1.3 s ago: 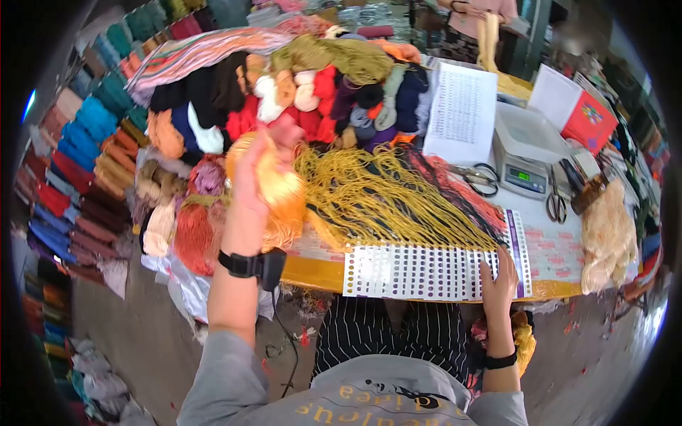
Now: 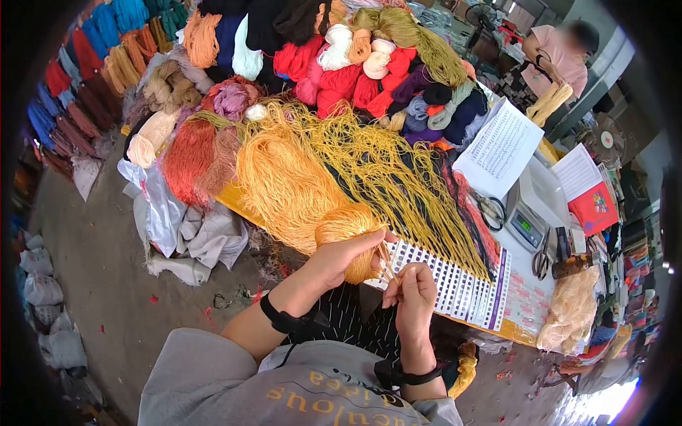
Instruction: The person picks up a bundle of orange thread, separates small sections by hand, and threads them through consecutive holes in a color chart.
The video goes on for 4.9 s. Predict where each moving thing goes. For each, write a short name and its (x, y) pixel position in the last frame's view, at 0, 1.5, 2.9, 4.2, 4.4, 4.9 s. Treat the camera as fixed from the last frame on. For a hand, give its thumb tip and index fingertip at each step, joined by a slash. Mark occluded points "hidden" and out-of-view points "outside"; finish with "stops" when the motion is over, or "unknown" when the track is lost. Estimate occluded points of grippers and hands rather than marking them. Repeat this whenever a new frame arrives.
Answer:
left hand: (378, 232)/(392, 240) (384, 236)/(397, 244) (378, 232)/(388, 238) (389, 247)/(401, 261) (386, 244)/(398, 258) (377, 234)/(389, 243)

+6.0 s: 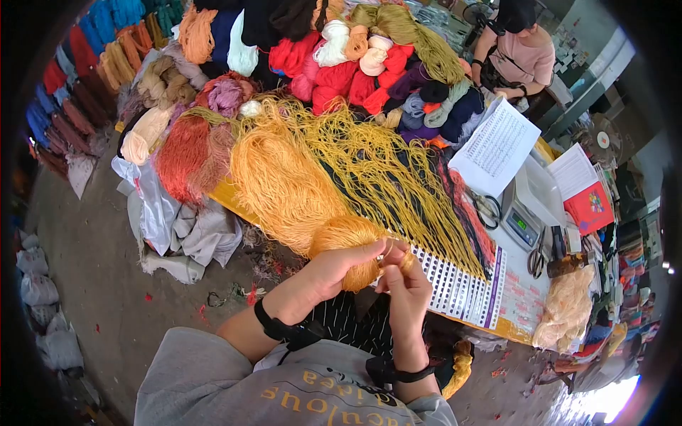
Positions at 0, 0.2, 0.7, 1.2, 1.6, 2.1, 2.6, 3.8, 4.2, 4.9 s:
large orange thread bundle: (299, 202) (298, 204) (300, 201) (266, 164) (225, 121) (277, 191) (277, 189) (278, 187) (278, 186) (290, 185)
small section of orange thread: hidden hidden (445, 250) (468, 260) (463, 266) (456, 276) (454, 275) (455, 276) (450, 275) (445, 274)
left hand: (379, 239)/(398, 250) (381, 245)/(397, 256) (319, 173)/(320, 187) (193, 76)/(193, 80) (237, 66)/(249, 65) (352, 228)/(356, 240) (362, 238)/(360, 244) (368, 234)/(364, 242) (355, 229)/(348, 233) (359, 224)/(355, 232)
right hand: (395, 263)/(389, 257) (386, 263)/(384, 252) (497, 267)/(489, 262) (574, 283)/(572, 280) (546, 256)/(544, 250) (381, 234)/(380, 233) (381, 232)/(379, 234) (374, 232)/(372, 235) (373, 238)/(379, 230) (374, 236)/(378, 232)

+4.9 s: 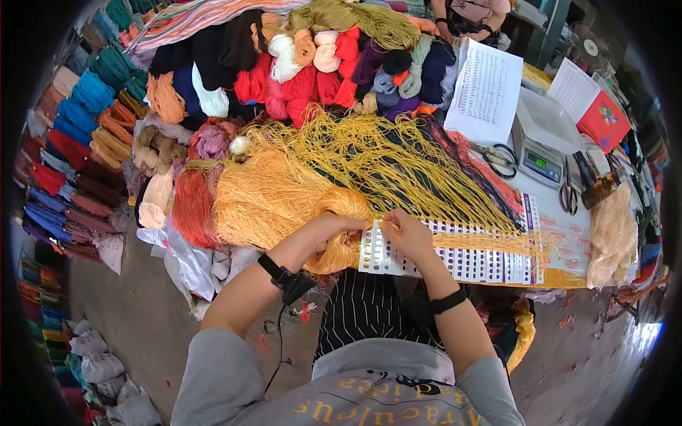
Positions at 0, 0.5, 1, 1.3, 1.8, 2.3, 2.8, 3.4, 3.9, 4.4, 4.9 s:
small section of orange thread: (469, 242) (465, 243) (467, 244) (461, 242) (451, 242) (452, 241) (453, 241) (456, 240) (463, 241) stops
left hand: (365, 218)/(365, 227) (334, 193)/(347, 193) (373, 219)/(382, 216) (331, 201)/(353, 192) (343, 216)/(361, 199) (338, 202)/(351, 193) (353, 204)/(355, 205) (329, 206)/(347, 190) (362, 214)/(371, 217) (344, 203)/(358, 183) (371, 213)/(366, 218)
right hand: (386, 225)/(389, 220) (385, 224)/(390, 218) (395, 222)/(396, 212) (386, 232)/(378, 213) (378, 232)/(362, 218) (376, 232)/(358, 203) (381, 233)/(370, 199) (386, 232)/(383, 207) (392, 222)/(394, 208) stops

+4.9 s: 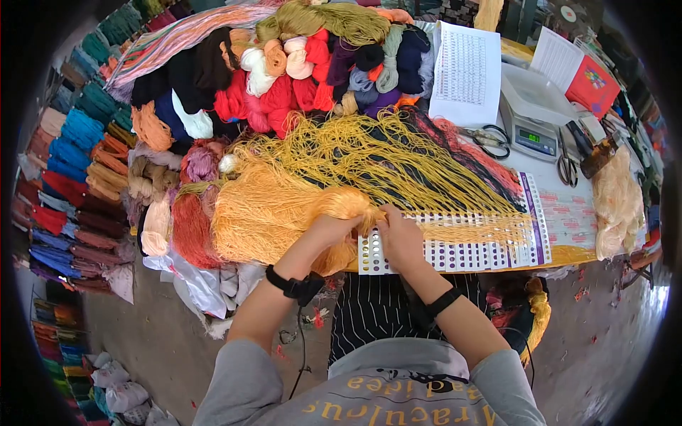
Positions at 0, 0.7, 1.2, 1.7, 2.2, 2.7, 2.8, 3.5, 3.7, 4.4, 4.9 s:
large orange thread bundle: (280, 216) (271, 214) (241, 198) (247, 210) (263, 210) (256, 205) (256, 204) (278, 215) (273, 217) (263, 224) (262, 226)
small section of orange thread: (458, 231) (331, 194) (333, 204) (333, 204) (333, 204) (333, 204) (333, 204) hidden hidden hidden hidden
left hand: (363, 215)/(360, 220) (243, 160)/(250, 163) (189, 155)/(202, 146) (298, 194)/(277, 168) (332, 202)/(319, 166) (305, 195)/(298, 186) (310, 194)/(311, 199) (365, 201)/(384, 193) (360, 197)/(379, 194) (349, 197)/(370, 206) (354, 204)/(377, 205)
right hand: (380, 224)/(385, 210) (370, 234)/(380, 211) (365, 230)/(378, 225) (367, 232)/(372, 232) (369, 232)/(374, 234) (371, 235)/(377, 218) (371, 234)/(378, 217) (380, 219)/(378, 219) (392, 217)/(384, 224) (413, 220)/(400, 229) (379, 224)/(371, 223)

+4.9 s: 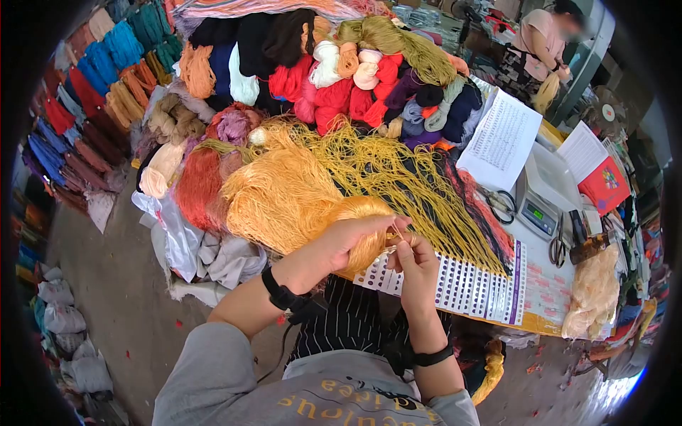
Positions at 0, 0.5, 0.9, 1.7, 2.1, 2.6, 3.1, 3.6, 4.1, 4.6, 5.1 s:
left hand: (389, 217)/(406, 226) (381, 210)/(395, 223) (388, 216)/(405, 224) (384, 212)/(399, 220) (387, 210)/(399, 220) (384, 206)/(394, 215) (381, 203)/(397, 214) (379, 200)/(395, 210) (383, 202)/(397, 211) (383, 203)/(395, 217) (380, 200)/(399, 203)
right hand: (402, 242)/(395, 239) (430, 240)/(413, 242) (399, 242)/(396, 239) (421, 244)/(409, 251) (421, 247)/(410, 258) (419, 249)/(408, 259) (415, 252)/(404, 262) (412, 254)/(401, 263) (416, 256)/(404, 267) (422, 256)/(411, 268) (411, 255)/(399, 262)

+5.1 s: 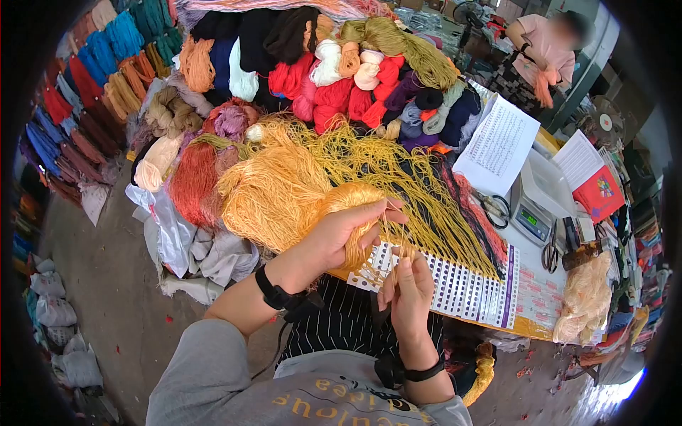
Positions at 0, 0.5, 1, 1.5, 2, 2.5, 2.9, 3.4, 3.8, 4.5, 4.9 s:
large orange thread bundle: (289, 199) (288, 202) (293, 207) (290, 205) (289, 205) (290, 204) (290, 204) (292, 207) (294, 209) (296, 202) (224, 133)
small section of orange thread: hidden hidden hidden hidden hidden hidden hidden hidden hidden (483, 256) (551, 306)
left hand: (379, 201)/(397, 205) (375, 205)/(391, 223) (398, 225)/(414, 232) (380, 206)/(396, 213) (380, 208)/(396, 213) (381, 206)/(398, 211) (382, 208)/(400, 212) (385, 212)/(408, 228) (394, 218)/(415, 231) (262, 136)/(261, 142) (182, 10)/(199, 6)
right hand: (408, 257)/(396, 263) (426, 258)/(409, 266) (398, 246)/(395, 235) (419, 251)/(408, 249) (419, 253)/(407, 256) (411, 254)/(397, 259) (419, 253)/(404, 265) (417, 246)/(407, 246) (403, 246)/(399, 241) (574, 271)/(568, 264) (624, 271)/(621, 263)

